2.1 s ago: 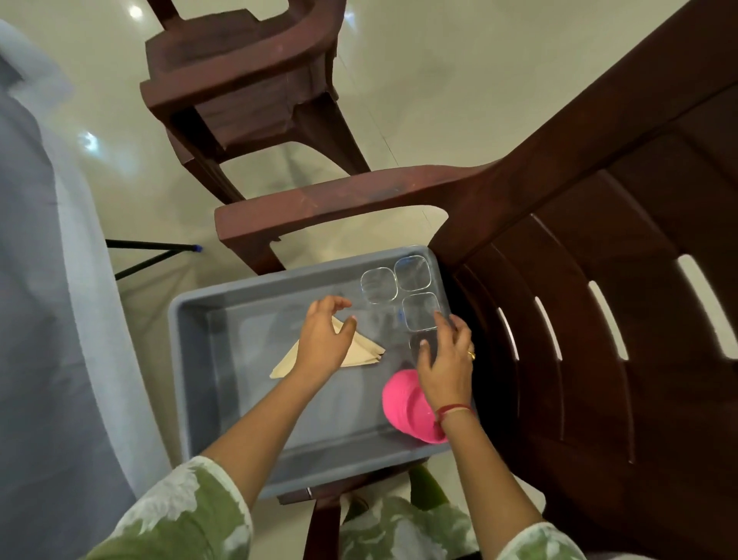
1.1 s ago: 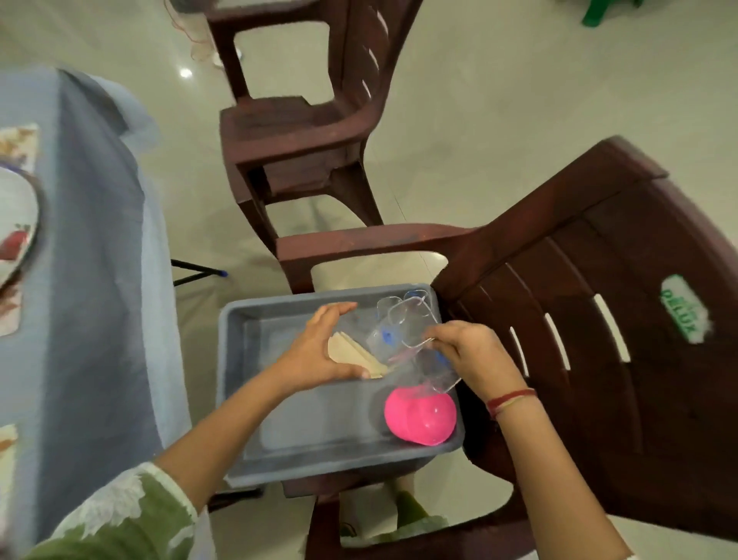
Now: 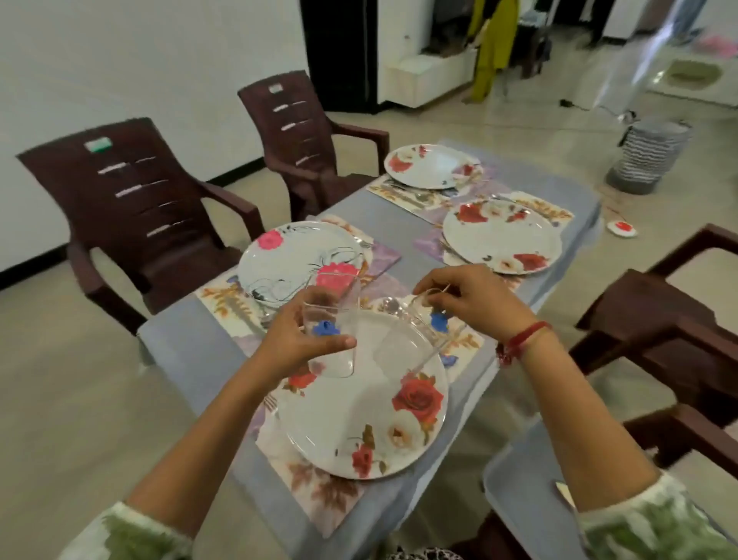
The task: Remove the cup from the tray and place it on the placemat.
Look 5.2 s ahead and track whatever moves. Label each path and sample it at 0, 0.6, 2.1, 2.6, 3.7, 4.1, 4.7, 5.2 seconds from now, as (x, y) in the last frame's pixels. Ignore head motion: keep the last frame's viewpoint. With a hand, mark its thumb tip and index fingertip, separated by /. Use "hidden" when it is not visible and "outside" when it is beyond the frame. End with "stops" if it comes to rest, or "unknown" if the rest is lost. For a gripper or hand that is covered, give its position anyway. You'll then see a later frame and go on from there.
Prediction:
clear plastic cup: (413, 341) (407, 263) (381, 269) (374, 277) (372, 286) stops
clear plastic cup: (331, 338) (315, 272) (324, 256) (344, 237) (495, 149) (520, 139) (511, 152) (506, 160)
left hand: (356, 341)/(340, 301) (343, 276)/(311, 269) (347, 260)/(315, 260) (365, 242)/(330, 243) (508, 161)/(487, 148) (534, 149)/(507, 142) (507, 156)/(474, 157) (499, 163)/(472, 166)
right hand: (429, 297)/(416, 293) (421, 235)/(414, 240) (389, 278)/(373, 255) (390, 282)/(370, 263) (500, 172)/(476, 150) (524, 161)/(507, 141) (511, 169)/(501, 154) (508, 175)/(493, 156)

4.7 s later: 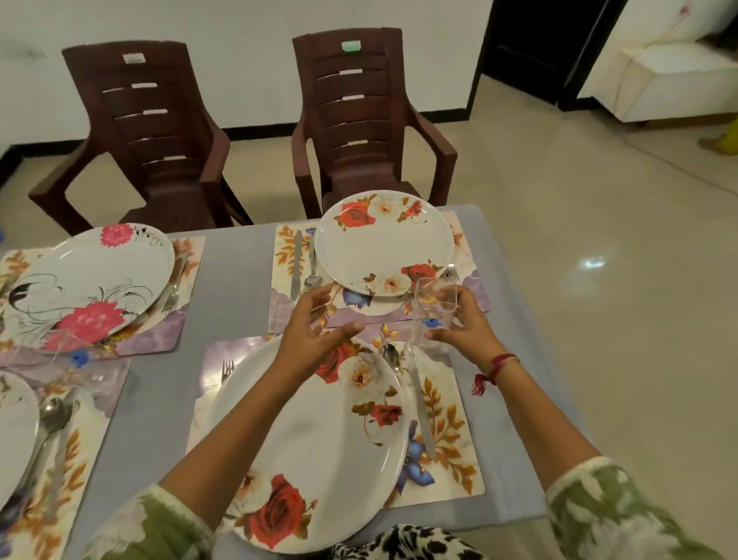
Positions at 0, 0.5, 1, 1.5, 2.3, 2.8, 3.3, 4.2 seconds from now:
clear plastic cup: (436, 309) (436, 312) (420, 326) stops
left hand: (363, 323)/(331, 286) (339, 326)/(308, 299) (214, 373)/(197, 354) outside outside outside outside outside
right hand: (426, 334)/(438, 296) (431, 338)/(443, 288) (319, 377)/(331, 350) outside outside outside outside outside

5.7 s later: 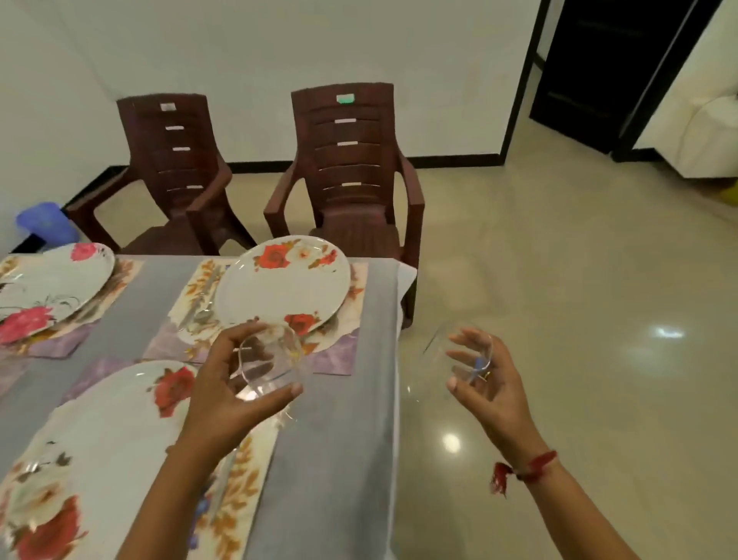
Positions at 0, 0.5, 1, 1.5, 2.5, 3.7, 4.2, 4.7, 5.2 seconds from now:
clear plastic cup: (274, 367) (403, 326) (358, 249) (327, 191) (240, 252) (118, 290) (131, 332) (144, 336) (140, 341)
clear plastic cup: (452, 363) (487, 314) (425, 212) (342, 175) (186, 248) (36, 292) (15, 319) (17, 310) outside
left hand: (305, 398)/(272, 330) (435, 332)/(380, 292) (375, 240)/(333, 227) (337, 170)/(297, 179) (241, 224)/(223, 252) (109, 266)/(94, 282) (113, 305)/(104, 334) (131, 305)/(119, 340) (81, 289)/(81, 298)
right hand: (445, 379)/(458, 331) (517, 314)/(518, 271) (441, 200)/(431, 168) (365, 148)/(343, 135) (197, 223)/(168, 227) (48, 258)/(9, 270) (25, 283)/outside (27, 285)/outside outside

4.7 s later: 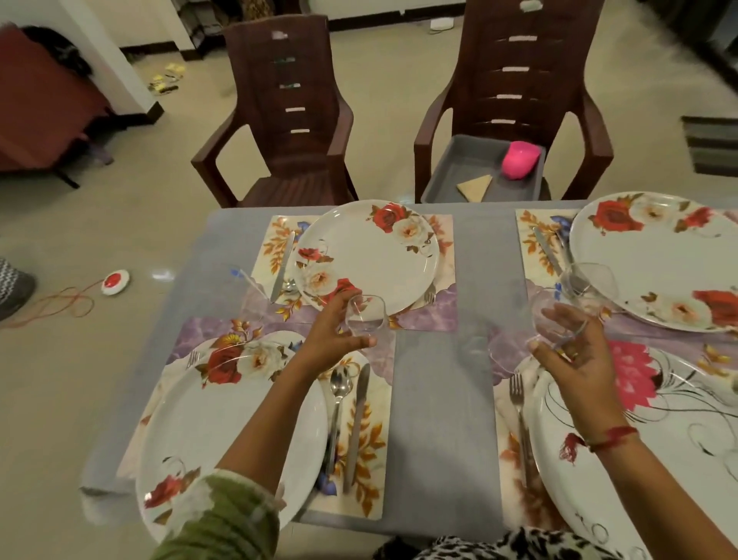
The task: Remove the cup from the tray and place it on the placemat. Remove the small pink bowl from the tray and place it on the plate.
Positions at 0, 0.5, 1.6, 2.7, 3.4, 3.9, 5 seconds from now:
clear plastic cup: (540, 330) (660, 373) outside outside stops
left hand: (377, 340)/(361, 292) (392, 307)/(374, 288) (666, 350)/(636, 330) outside outside outside (619, 81)/(613, 79)
right hand: (528, 343)/(550, 306) (647, 381)/(691, 345) outside outside outside outside (609, 51)/(608, 47)

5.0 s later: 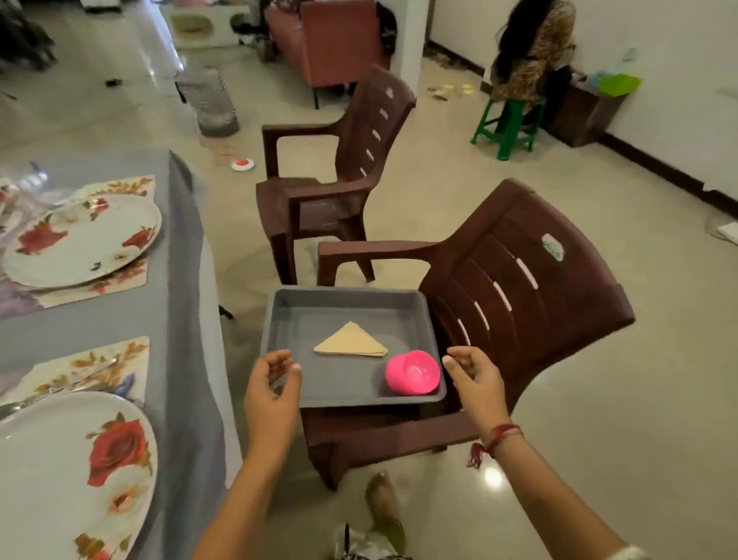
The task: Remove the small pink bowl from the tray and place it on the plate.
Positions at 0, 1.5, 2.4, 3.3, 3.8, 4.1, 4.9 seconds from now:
small pink bowl: (420, 372) (413, 361) (277, 379) outside outside outside outside
small pink bowl: hidden (408, 362) (279, 384) outside outside outside outside
small pink bowl: hidden (405, 355) (284, 382) outside outside outside outside
small pink bowl: hidden (401, 353) (286, 384) outside outside outside outside
left hand: (295, 365)/(292, 354) (399, 359)/(382, 346) (253, 406)/(244, 401) outside outside outside outside
right hand: (445, 361)/(446, 353) (410, 341)/(407, 337) (293, 327)/(257, 344) outside outside outside outside

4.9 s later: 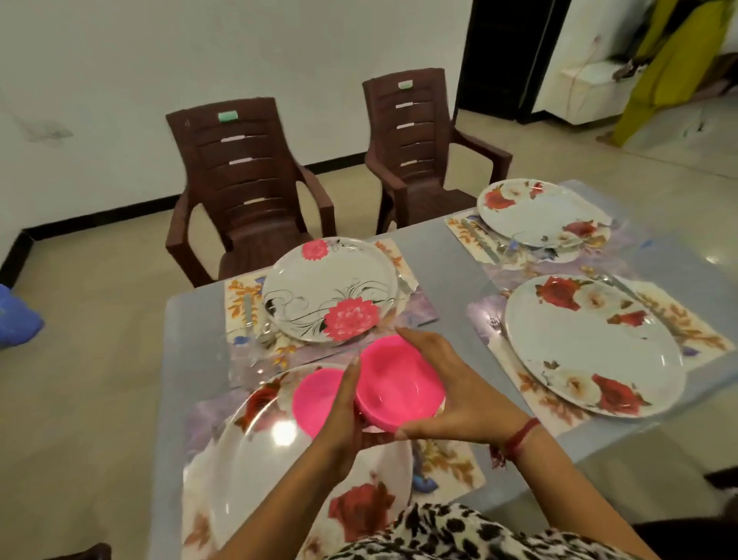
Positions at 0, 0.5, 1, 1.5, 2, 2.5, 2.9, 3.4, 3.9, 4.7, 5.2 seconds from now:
small pink bowl: (399, 381) (580, 285) (594, 292) stops
small pink bowl: (397, 386) (525, 323) (513, 314) (520, 297) (698, 279) outside outside outside outside (628, 122) (563, 147)
small pink bowl: (394, 389) (525, 327) (513, 317) (521, 300) (685, 289) (707, 289) (725, 233) outside (728, 190) (655, 174) (629, 183)
left hand: (362, 356)/(384, 371) (501, 300)/(514, 313) (487, 295)/(492, 304) (489, 285)/(500, 285) (663, 263)/(655, 270) (680, 259)/(679, 266) (710, 220)/(706, 223) outside/(737, 209) (730, 185)/(714, 188) (669, 168)/(642, 178) (654, 181)/(626, 192)
right hand: (393, 435)/(394, 326) (602, 300)/(595, 248) (574, 305)/(616, 270) (622, 259)/(634, 239) (720, 316)/(689, 230) outside outside outside outside (641, 136)/(611, 105) (582, 156)/(546, 142)

